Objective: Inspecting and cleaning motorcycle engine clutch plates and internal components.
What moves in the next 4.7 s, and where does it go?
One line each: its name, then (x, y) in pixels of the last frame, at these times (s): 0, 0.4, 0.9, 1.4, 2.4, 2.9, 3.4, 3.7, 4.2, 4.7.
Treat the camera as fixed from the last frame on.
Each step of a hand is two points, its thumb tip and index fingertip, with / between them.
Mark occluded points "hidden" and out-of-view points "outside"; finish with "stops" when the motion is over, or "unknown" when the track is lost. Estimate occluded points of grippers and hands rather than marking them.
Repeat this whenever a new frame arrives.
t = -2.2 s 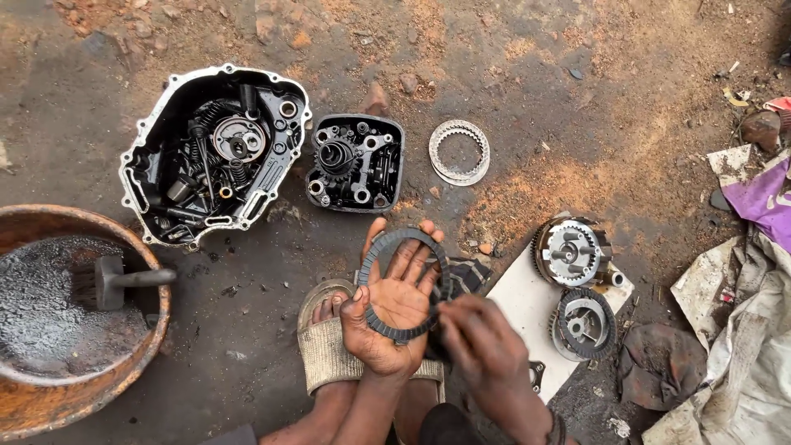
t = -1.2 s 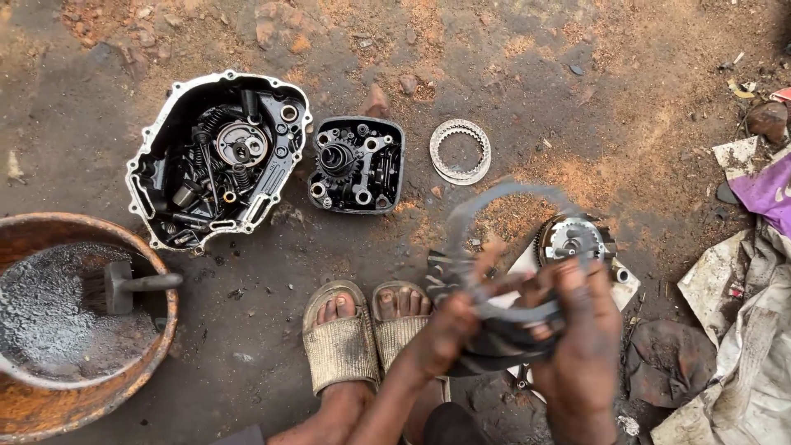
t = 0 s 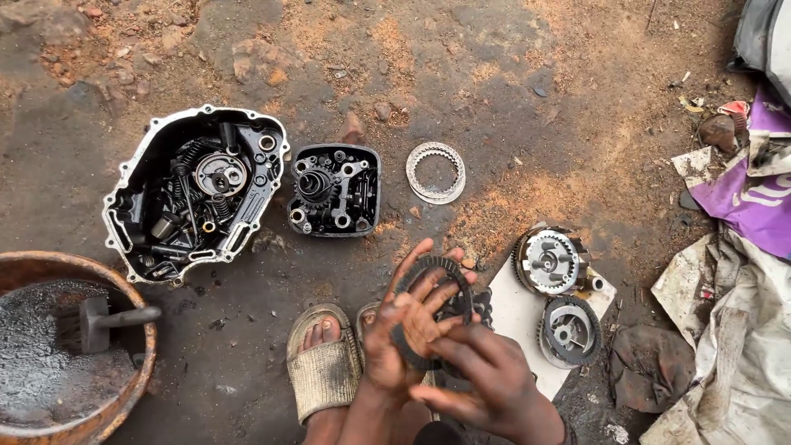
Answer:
dark clutch friction plate ring: (430, 311) (441, 315) (423, 312) (419, 304) (417, 310) (410, 311) (403, 312) (426, 318) (448, 330) (446, 333)
dark striped cloth rag: (465, 328) (456, 306) (449, 315) (434, 304) (458, 307) (518, 378) (460, 390) (521, 301) (465, 288) (480, 305)
left hand: (405, 301)/(424, 241) (390, 281)/(438, 246) (365, 283)/(431, 256) (370, 276)/(421, 246) (368, 292)/(415, 249) (344, 293)/(396, 247) (343, 294)/(404, 251) (377, 295)/(432, 257) (444, 301)/(445, 283) (432, 302)/(438, 293)
right hand: (431, 393)/(444, 347) (457, 277)/(456, 253) (397, 356)/(387, 336) (392, 326)/(390, 310) (464, 318)/(461, 303) (555, 358)/(544, 349) (482, 431)/(495, 432) (534, 318)/(541, 301) (467, 303)/(467, 273) (518, 312)/(507, 295)

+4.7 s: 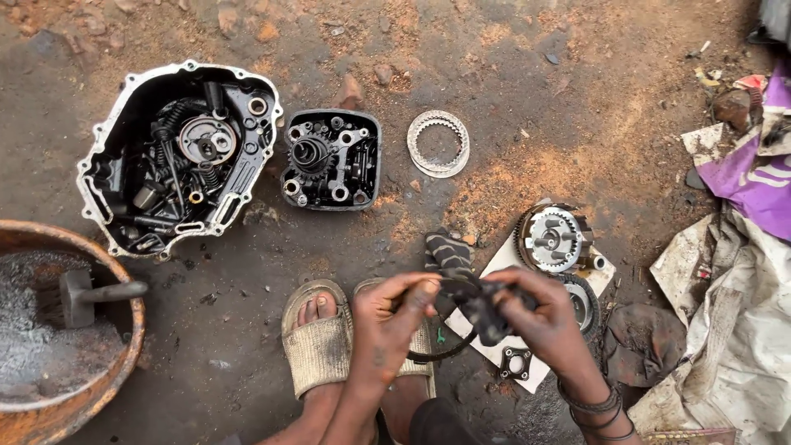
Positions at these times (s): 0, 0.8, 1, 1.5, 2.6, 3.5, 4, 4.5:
dark clutch friction plate ring: (438, 318) (438, 320) (437, 321) (467, 320) (455, 307) (448, 308) (440, 299) (396, 265)
dark striped cloth rag: (472, 287) (520, 324) (469, 315) (537, 316) (503, 309) (460, 312) (465, 285) (445, 299)
left hand: (424, 285)/(431, 276) (423, 278)/(433, 273) (417, 274)/(429, 269) (449, 279)/(456, 272) (416, 282)/(424, 268) (412, 283)/(416, 268) (400, 283)/(405, 265) (331, 261)/(348, 268)
right hand: (510, 295)/(500, 278) (553, 281)/(530, 289) (495, 317)/(477, 303) (589, 294)/(579, 279) (542, 307)/(516, 292) (512, 312)/(490, 293) (471, 319)/(480, 306) (423, 356)/(424, 340)

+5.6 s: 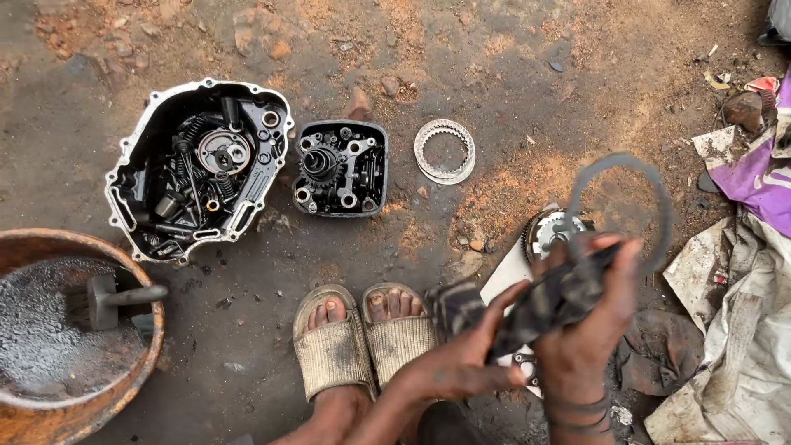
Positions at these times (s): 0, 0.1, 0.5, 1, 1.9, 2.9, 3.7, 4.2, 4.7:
dark clutch friction plate ring: (620, 220) (750, 201) (600, 252) (582, 226) (479, 280) (479, 235) (512, 204) (437, 313) (419, 304)
dark striped cloth rag: (529, 307) (618, 292) (513, 295) (510, 270) (441, 300) (453, 263) (468, 268) (463, 354) (463, 294)
left hand: (518, 363)/(514, 274) (534, 381)/(523, 296) (485, 310)/(494, 295) (462, 328)/(487, 258) (408, 247)/(417, 206) (564, 348)/(543, 250) (432, 281)/(421, 246) (432, 285)/(438, 274) (390, 272)/(409, 276)
right hand: (645, 256)/(602, 254) (765, 254)/(716, 253) (605, 277)/(567, 266) (543, 245)/(530, 236) (447, 296)/(442, 278) (474, 285)/(461, 277) (500, 228)/(484, 229) (480, 306)/(464, 310) (465, 307)/(471, 294)

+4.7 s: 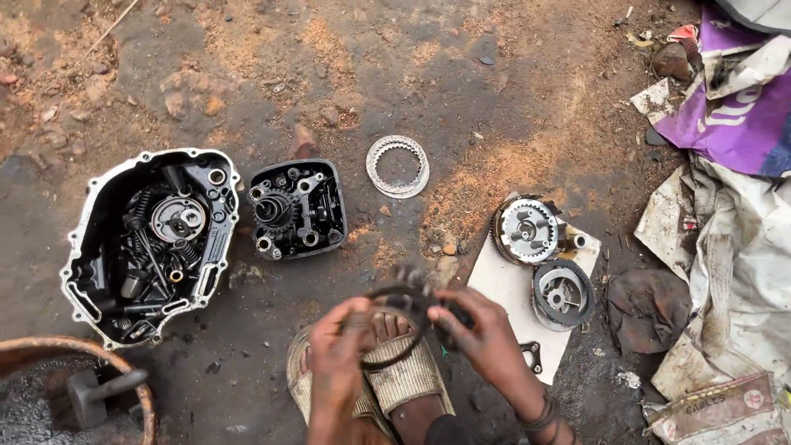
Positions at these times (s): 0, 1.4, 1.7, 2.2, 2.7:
dark clutch friction plate ring: (387, 328) (563, 289) (575, 297) stops
dark striped cloth rag: (430, 307) (415, 347) (487, 369) (515, 375) (499, 361)
left hand: (347, 304)/(370, 303) (420, 379)/(433, 348) (475, 394)/(480, 348) (432, 342)/(429, 296) (426, 250)/(417, 221)
right hand: (434, 320)/(438, 305) (538, 320)/(561, 290) (526, 399)/(506, 361) (554, 392)/(541, 357) (526, 355)/(515, 337)

